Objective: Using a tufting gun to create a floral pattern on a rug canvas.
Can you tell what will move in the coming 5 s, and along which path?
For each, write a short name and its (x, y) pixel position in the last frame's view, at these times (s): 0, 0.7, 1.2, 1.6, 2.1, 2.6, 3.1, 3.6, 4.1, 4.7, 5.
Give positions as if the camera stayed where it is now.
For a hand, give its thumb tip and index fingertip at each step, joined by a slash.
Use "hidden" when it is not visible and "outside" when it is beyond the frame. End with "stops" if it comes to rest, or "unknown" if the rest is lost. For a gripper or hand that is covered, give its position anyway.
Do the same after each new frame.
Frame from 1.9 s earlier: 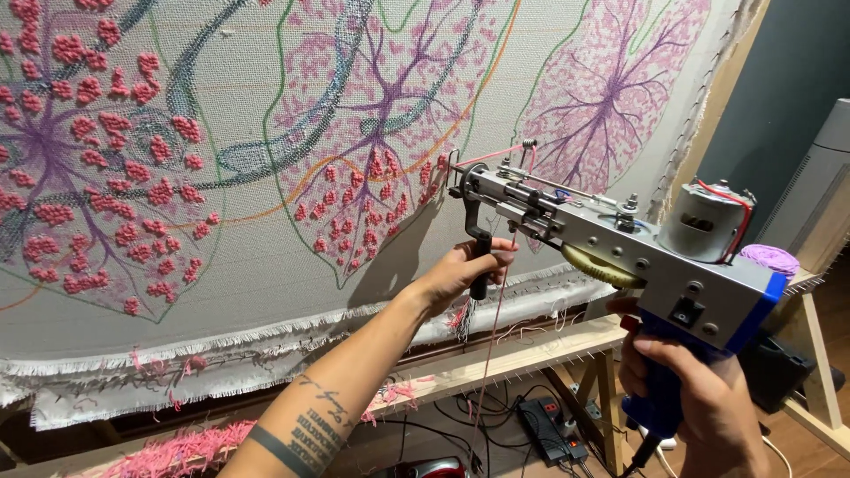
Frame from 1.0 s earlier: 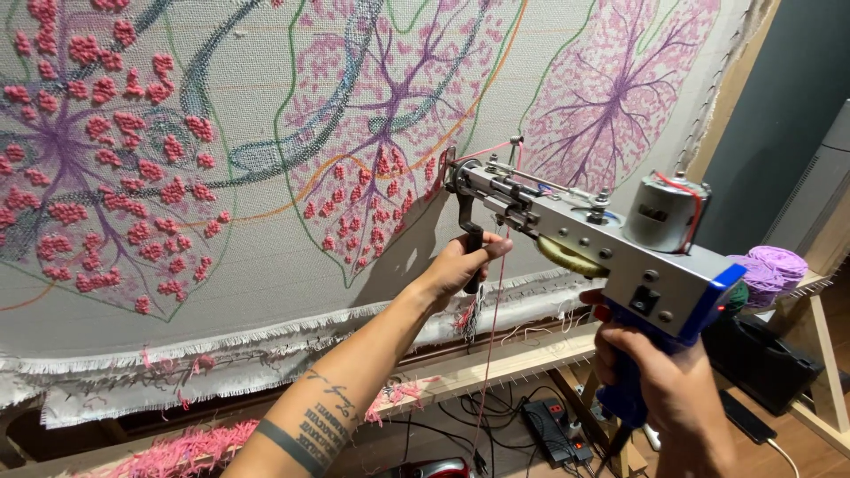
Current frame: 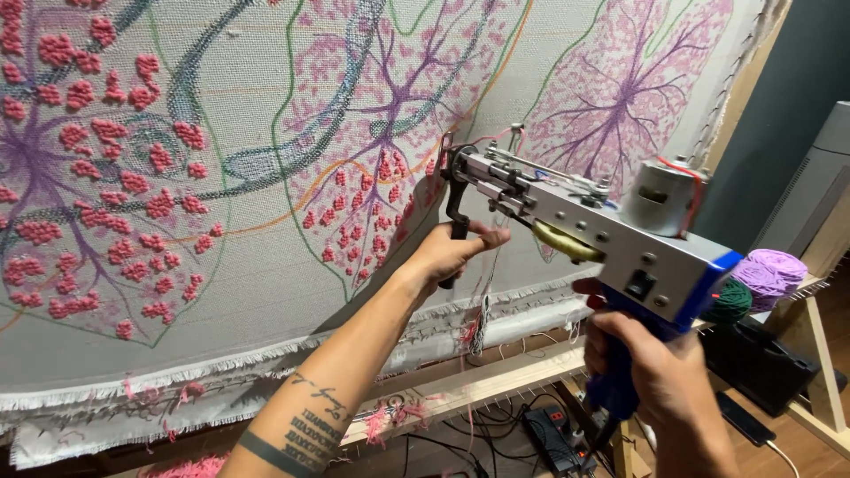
silver and blue tufting gun: (604, 242) (660, 263) (645, 267) (637, 260) (629, 256) (593, 247) (607, 234) (678, 269) (740, 271) (751, 273) (752, 273)
left hand: (500, 238)/(494, 245) (527, 264)/(528, 266) (507, 284)/(503, 284) (511, 278)/(505, 278) (516, 276)/(507, 275) (502, 247)/(495, 246) (511, 235)/(506, 231) (529, 259)/(547, 256) (566, 252)/(569, 253) (466, 187)/(461, 177) (477, 191)/(465, 189)
right hand: (599, 315)/(590, 301) (681, 355)/(644, 336) (661, 355)/(639, 343) (648, 346)/(630, 331) (635, 347)/(619, 333) (585, 325)/(579, 321) (602, 315)/(589, 300) (685, 363)/(660, 338) (745, 373)/(694, 332) (759, 379)/(702, 338) (757, 377)/(702, 340)

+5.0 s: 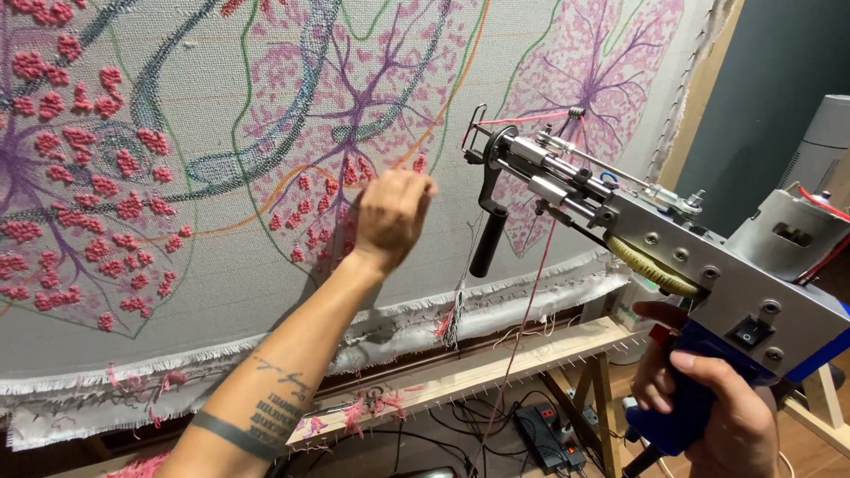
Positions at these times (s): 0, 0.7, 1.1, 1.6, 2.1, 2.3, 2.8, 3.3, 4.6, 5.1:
silver and blue tufting gun: (684, 255) (673, 258) (669, 260) (651, 262) (604, 262) (606, 260) (568, 245) (563, 225) (665, 252) (646, 247)
left hand: (428, 184)/(419, 183) (435, 198)/(430, 193) (428, 166)/(421, 161) (420, 157)/(419, 169) (494, 256)/(505, 253) (501, 255)/(505, 259) (491, 237)/(491, 236) (482, 222)/(482, 227) (503, 249)/(524, 259) (510, 270)/(518, 277)
right hand: (685, 353)/(644, 323) (676, 357)/(633, 321) (673, 356)/(632, 321) (658, 356)/(626, 325) (612, 345)/(592, 325) (613, 342)/(598, 328) (572, 327)/(573, 315) (551, 295)/(542, 287) (685, 355)/(678, 357) (662, 345)/(645, 339)

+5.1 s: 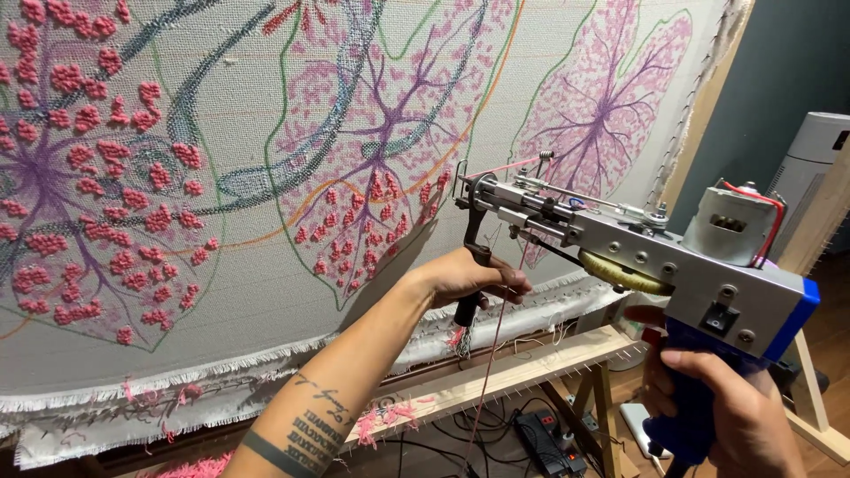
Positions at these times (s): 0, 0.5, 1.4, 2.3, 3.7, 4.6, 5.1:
silver and blue tufting gun: (653, 259) (628, 243) (582, 222) (635, 221) (666, 247) (623, 224) (587, 222)
left hand: (520, 280)/(525, 287) (506, 260)/(517, 263) (491, 213)/(496, 228) (511, 223)/(524, 228) (532, 253)/(548, 257) (523, 237)/(527, 250) (493, 220)/(483, 234)
right hand: (672, 353)/(654, 347) (641, 329)/(623, 323) (584, 297)/(574, 288) (649, 311)/(625, 282) (687, 345)/(654, 320) (631, 311)/(617, 305) (575, 298)/(559, 290)

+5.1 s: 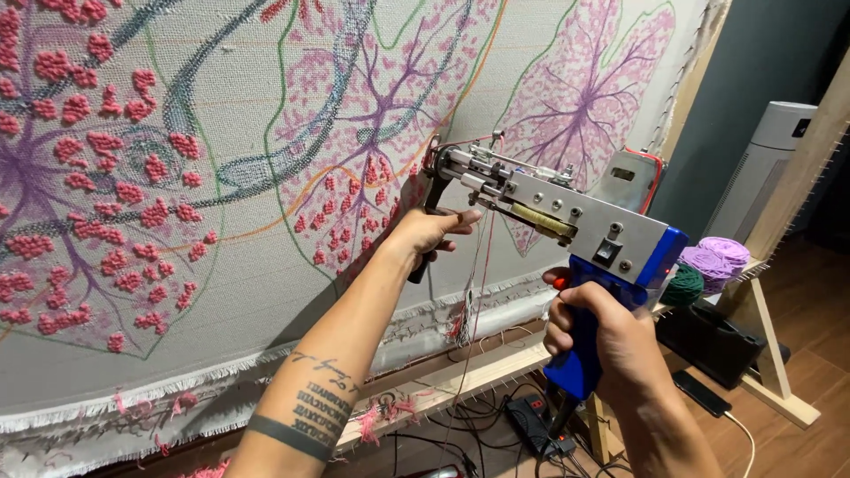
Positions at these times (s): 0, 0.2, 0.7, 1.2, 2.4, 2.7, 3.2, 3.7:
silver and blue tufting gun: (574, 215) (575, 213) (591, 207) (578, 203) (691, 245) (679, 266) (680, 272) (675, 276)
left hand: (479, 216)/(469, 230) (479, 214)/(470, 230) (501, 208)/(498, 226) (491, 194)/(494, 213) (477, 189)/(438, 176) (448, 184)/(441, 183) (460, 214)/(453, 148) (458, 248)/(455, 179)
right hand: (568, 291)/(551, 284) (569, 287)/(548, 279) (617, 275)/(610, 263) (612, 268)/(611, 255) (705, 335)/(676, 293) (691, 353)/(661, 317) (696, 364)/(666, 329) (686, 365)/(660, 352)

